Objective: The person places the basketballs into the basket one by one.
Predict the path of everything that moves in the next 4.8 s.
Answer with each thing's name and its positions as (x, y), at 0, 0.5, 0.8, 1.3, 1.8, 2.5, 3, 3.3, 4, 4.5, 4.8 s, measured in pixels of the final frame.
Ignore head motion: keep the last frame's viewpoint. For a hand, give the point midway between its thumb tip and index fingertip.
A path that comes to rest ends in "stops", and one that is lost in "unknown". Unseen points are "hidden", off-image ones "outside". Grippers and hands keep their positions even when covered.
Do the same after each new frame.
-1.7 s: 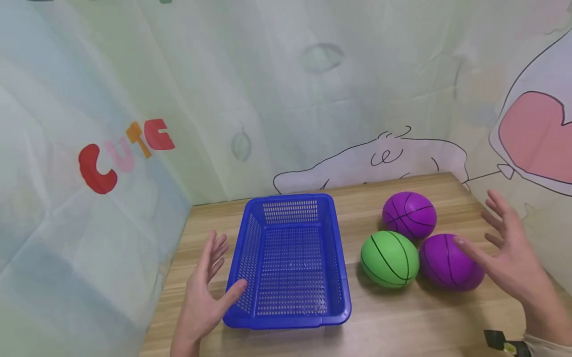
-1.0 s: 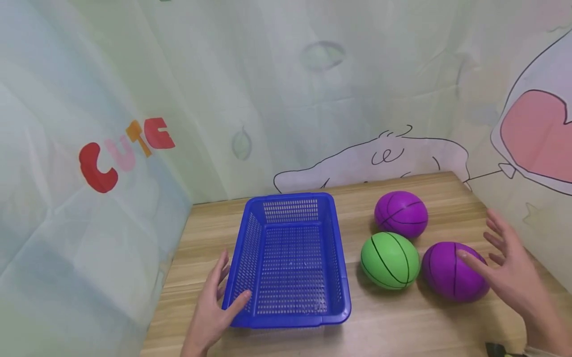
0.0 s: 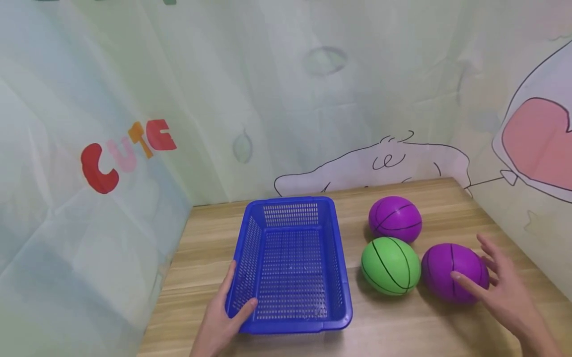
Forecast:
purple basketball: (455, 273) (455, 274) (459, 273) (456, 246) (409, 229) (343, 236) (318, 242) (309, 252) (303, 278) (304, 285) (305, 286)
right hand: (453, 251) (444, 263) (449, 262) (445, 238) (399, 223) (335, 232) (309, 240) (298, 248) (287, 277) stops

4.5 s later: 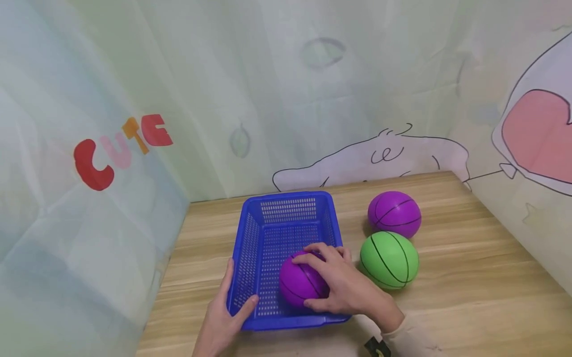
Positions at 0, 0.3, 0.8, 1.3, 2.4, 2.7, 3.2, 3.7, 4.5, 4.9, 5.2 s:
right hand: (288, 281) (290, 277) (293, 272) (317, 246) (409, 207) (412, 208) (408, 213) (403, 224) (388, 240) (382, 247) (380, 251)

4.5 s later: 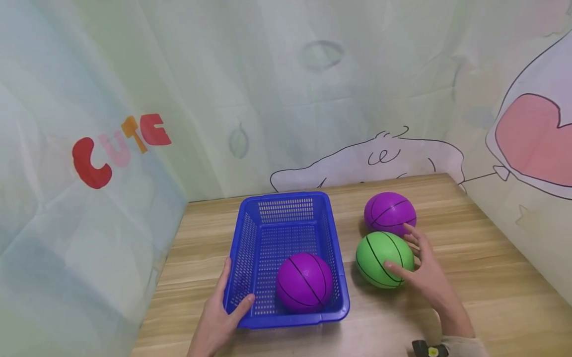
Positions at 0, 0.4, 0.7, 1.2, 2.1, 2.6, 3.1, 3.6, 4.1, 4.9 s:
green basketball: (385, 260) (385, 259) (384, 259) (384, 259) (386, 235) (377, 215) (356, 208) (335, 202) (318, 200) (307, 204)
right hand: (384, 240) (378, 247) (376, 251) (376, 250) (379, 230) (370, 212) (349, 204) (328, 197) (312, 197) (299, 200)

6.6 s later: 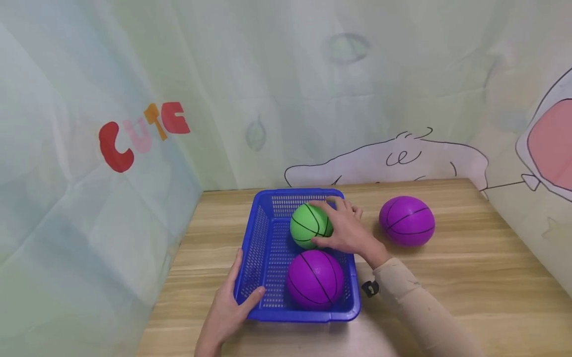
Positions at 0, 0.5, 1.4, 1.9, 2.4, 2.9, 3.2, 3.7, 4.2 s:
right hand: (299, 220) (303, 217) (353, 198) (438, 218) unknown

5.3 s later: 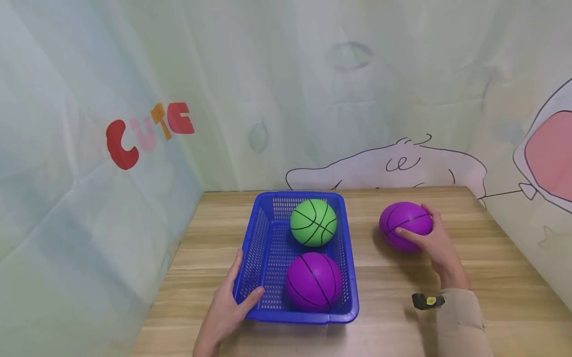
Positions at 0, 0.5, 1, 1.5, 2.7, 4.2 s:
purple basketball: (406, 226) (408, 227) (411, 225) (421, 207) (378, 193) (296, 215)
right hand: (400, 215) (402, 217) (407, 215) (415, 200) (374, 187) (290, 206)

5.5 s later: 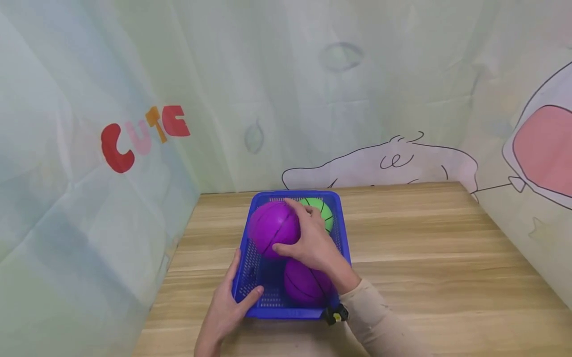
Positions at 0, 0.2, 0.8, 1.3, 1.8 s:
right hand: (269, 221) (272, 221) (277, 216) (283, 210) (293, 206)

